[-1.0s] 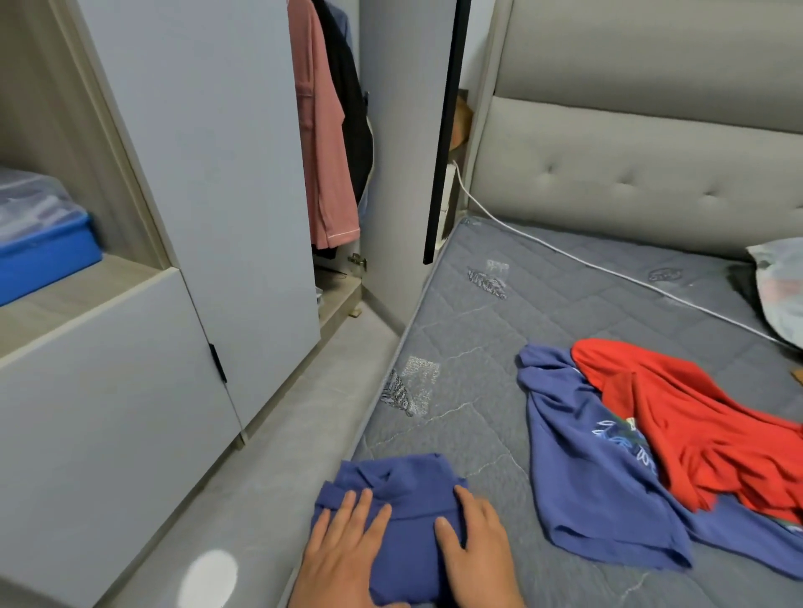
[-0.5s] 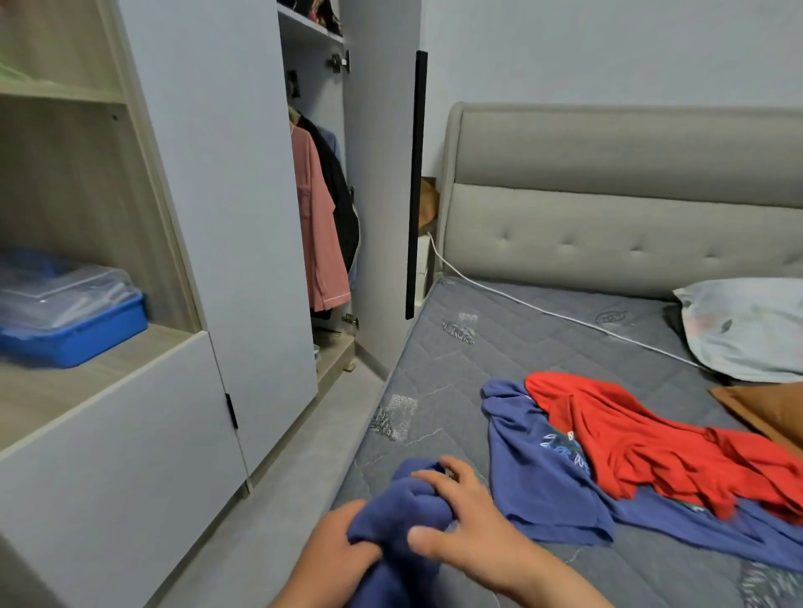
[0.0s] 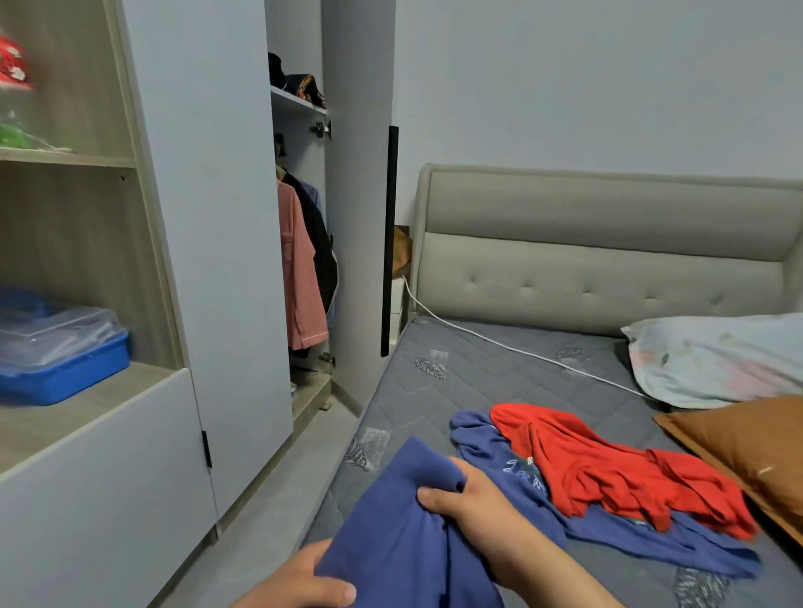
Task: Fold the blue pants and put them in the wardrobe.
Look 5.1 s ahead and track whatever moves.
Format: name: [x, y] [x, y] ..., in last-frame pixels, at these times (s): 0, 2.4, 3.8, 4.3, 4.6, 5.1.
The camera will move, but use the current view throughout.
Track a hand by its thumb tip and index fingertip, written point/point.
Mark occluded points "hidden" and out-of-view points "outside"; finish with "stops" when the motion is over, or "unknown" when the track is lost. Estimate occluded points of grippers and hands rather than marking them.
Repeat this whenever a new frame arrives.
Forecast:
folded blue pants: [408, 539] hidden [323, 89] [303, 49] [283, 30] [277, 83]

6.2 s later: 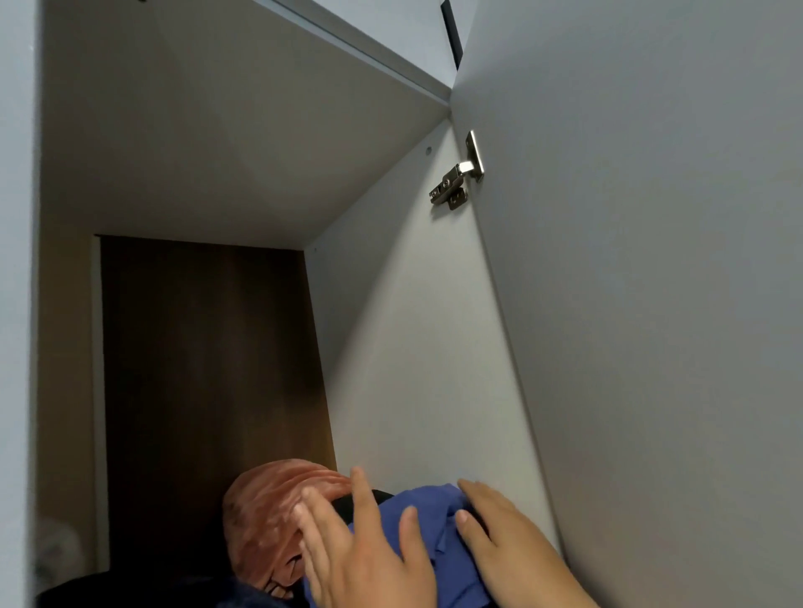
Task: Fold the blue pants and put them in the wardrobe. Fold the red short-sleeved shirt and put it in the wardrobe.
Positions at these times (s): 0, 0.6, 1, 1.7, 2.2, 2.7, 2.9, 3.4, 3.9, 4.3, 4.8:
left hand: [417, 499]/[355, 457] outside/[473, 513] outside unknown
right hand: [457, 504]/[456, 462] outside/[558, 565] unknown

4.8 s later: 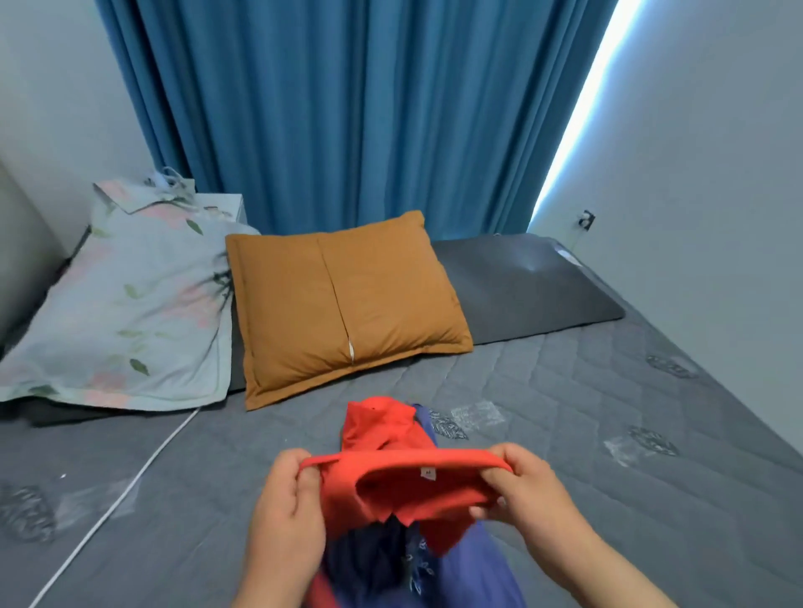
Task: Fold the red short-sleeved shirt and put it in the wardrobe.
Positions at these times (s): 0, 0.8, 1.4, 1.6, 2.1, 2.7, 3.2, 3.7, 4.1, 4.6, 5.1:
red short-sleeved polo shirt: [395, 483] hidden hidden hidden hidden hidden outside outside outside outside [668, 433]

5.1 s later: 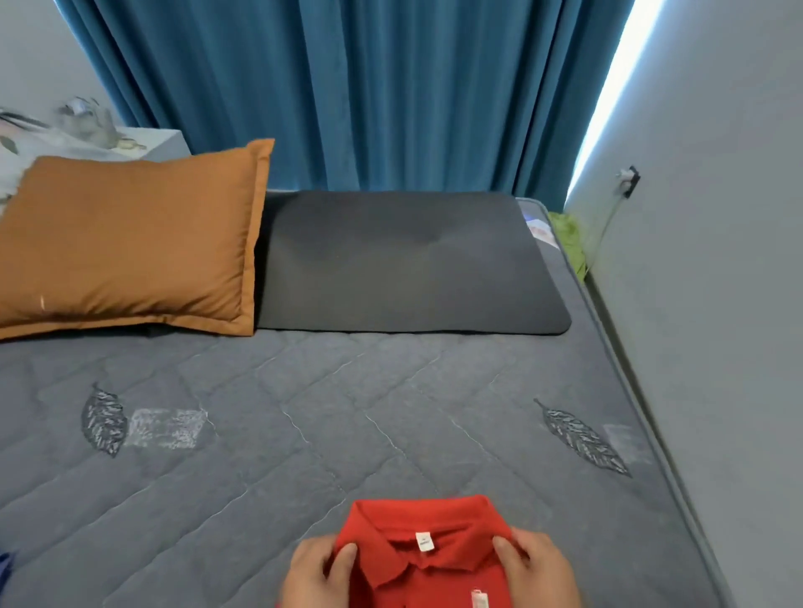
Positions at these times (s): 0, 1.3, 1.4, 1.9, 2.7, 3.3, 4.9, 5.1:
red short-sleeved polo shirt: [424, 570] [407, 439] [405, 432] [406, 415] [426, 399] [418, 392] [426, 395] [410, 413]
left hand: [353, 557]/[360, 538] [357, 366]/[347, 370] [355, 369]/[345, 371] [474, 403]/[472, 377] [511, 437]/[493, 386] [508, 440]/[487, 387] [486, 420]/[474, 387] [294, 366]/[303, 336]
right hand: [490, 556]/[488, 546] [456, 368]/[461, 363] [469, 383]/[471, 361] [570, 452]/[568, 450] [552, 399]/[568, 428] [526, 379]/[538, 371] [501, 408]/[503, 367] [506, 433]/[494, 426]

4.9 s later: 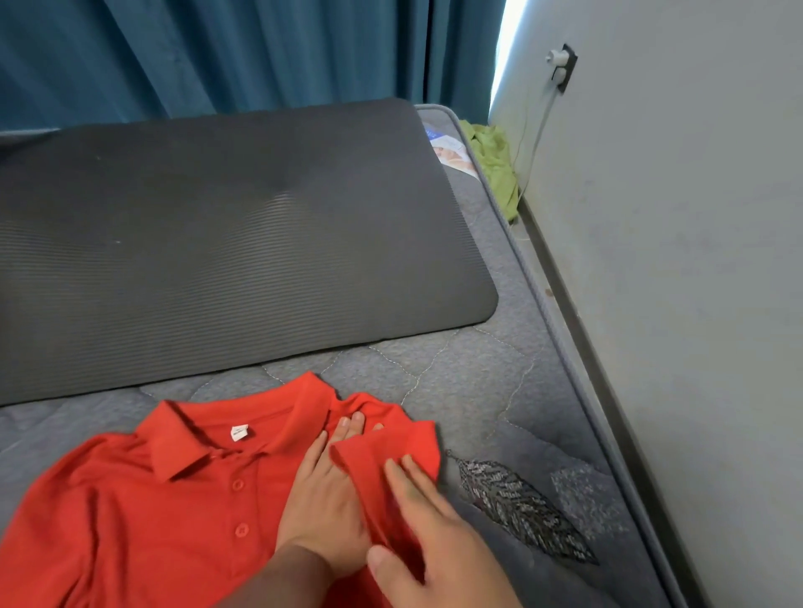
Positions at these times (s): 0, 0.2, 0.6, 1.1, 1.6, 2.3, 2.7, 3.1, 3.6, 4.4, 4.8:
red short-sleeved polo shirt: [232, 533] [229, 544] [232, 559] [232, 559] [232, 559] [228, 537] [234, 549] [244, 519] [261, 500] [286, 508] [299, 512]
left hand: [381, 495]/[363, 432] [28, 471]/[46, 406] [340, 472]/[314, 413] outside/[156, 557] outside/[13, 593] outside outside outside outside outside outside
right hand: [372, 549]/[375, 446] [396, 566]/[384, 528] [366, 578]/[380, 514] outside/[227, 544] [159, 596]/[180, 518] [161, 586]/[175, 509] [164, 580]/[180, 506] [156, 582]/[163, 505] [124, 588]/[135, 506] [158, 579]/[174, 505] [163, 579]/[182, 506]

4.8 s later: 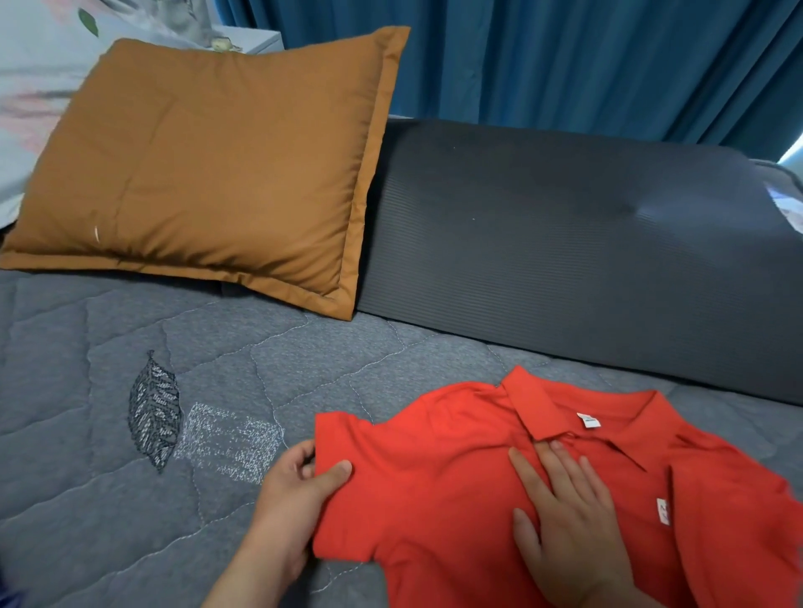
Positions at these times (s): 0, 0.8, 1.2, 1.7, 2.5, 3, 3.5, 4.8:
red short-sleeved polo shirt: [558, 514] [547, 541] [547, 541] [547, 541] outside outside hidden outside
left hand: [348, 472]/[344, 453] [492, 572]/[465, 506] [490, 542]/[462, 471] outside outside unknown
right hand: [516, 518]/[513, 461] [516, 518]/[518, 477] [538, 558]/[539, 487] outside unknown

